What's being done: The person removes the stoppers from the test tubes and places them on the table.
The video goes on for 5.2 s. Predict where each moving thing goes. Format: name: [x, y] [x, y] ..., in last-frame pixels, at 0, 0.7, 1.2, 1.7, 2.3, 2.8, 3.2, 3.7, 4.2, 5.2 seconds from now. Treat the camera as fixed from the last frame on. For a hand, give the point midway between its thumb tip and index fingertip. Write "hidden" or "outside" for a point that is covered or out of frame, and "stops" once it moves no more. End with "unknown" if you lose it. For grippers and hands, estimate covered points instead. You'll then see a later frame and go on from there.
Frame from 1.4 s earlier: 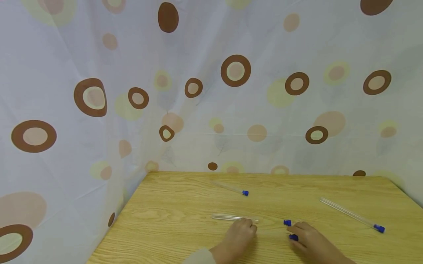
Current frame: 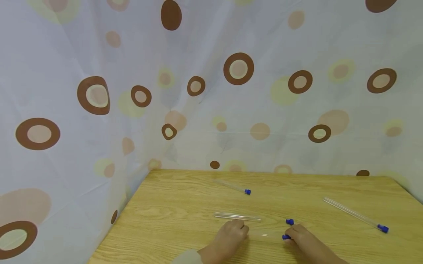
clear glass test tube: [258, 234] [257, 236] [257, 237] [257, 236] [256, 238] [254, 240] [253, 240] [253, 241] [252, 239] [239, 235]
blue stopper: [286, 237] [286, 238] [286, 239] [285, 238] [284, 241] [283, 243] [282, 245] [282, 245] [282, 244] [293, 238]
left hand: [250, 229] [249, 232] [249, 233] [249, 232] [247, 233] [246, 235] [245, 235] [244, 235] [243, 234] [233, 230]

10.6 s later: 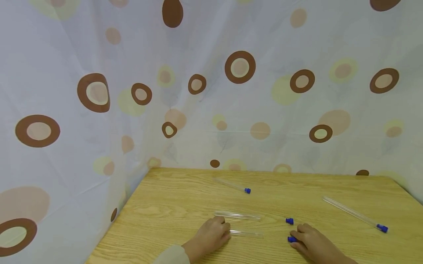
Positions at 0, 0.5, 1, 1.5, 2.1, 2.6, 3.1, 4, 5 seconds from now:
left hand: [233, 229] [233, 230] [233, 230] [230, 223] [227, 215] [226, 211] [225, 206] [226, 201] [228, 198]
right hand: [290, 235] [290, 235] [291, 235] [290, 227] [283, 218] [273, 212] [268, 205] [263, 197] [254, 192]

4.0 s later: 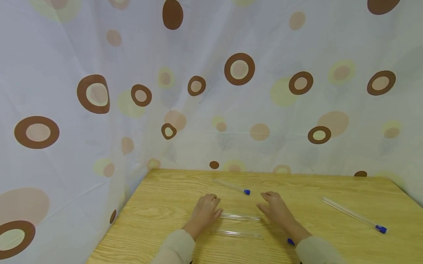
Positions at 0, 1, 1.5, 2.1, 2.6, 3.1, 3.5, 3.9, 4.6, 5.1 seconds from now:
left hand: [225, 202] [228, 199] [227, 200] [224, 201] [223, 202] [224, 203] [223, 200] [223, 194] stops
right hand: [262, 198] [253, 193] [252, 192] [248, 189] [249, 191] [250, 193] stops

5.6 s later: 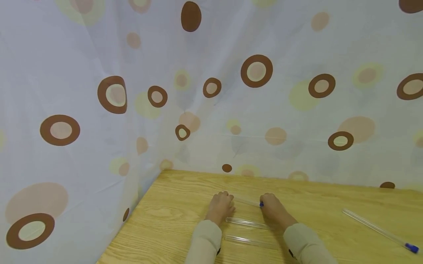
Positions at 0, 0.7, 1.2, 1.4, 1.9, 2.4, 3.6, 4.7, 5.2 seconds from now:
clear glass test tube: [243, 201] [245, 205] [245, 206] [247, 206] [248, 206] [250, 208] [253, 215] [256, 227] [258, 234]
blue stopper: [262, 204] [263, 207] [264, 207] [266, 208] [268, 207] [271, 209] [277, 218] [282, 232] [284, 239]
left hand: [237, 201] [237, 201] [240, 204] [238, 204] [239, 204] [241, 206] [244, 212] [246, 223] [247, 230]
right hand: [266, 204] [265, 207] [266, 209] [268, 209] [269, 207] [272, 208] [278, 217] [282, 230] [284, 237]

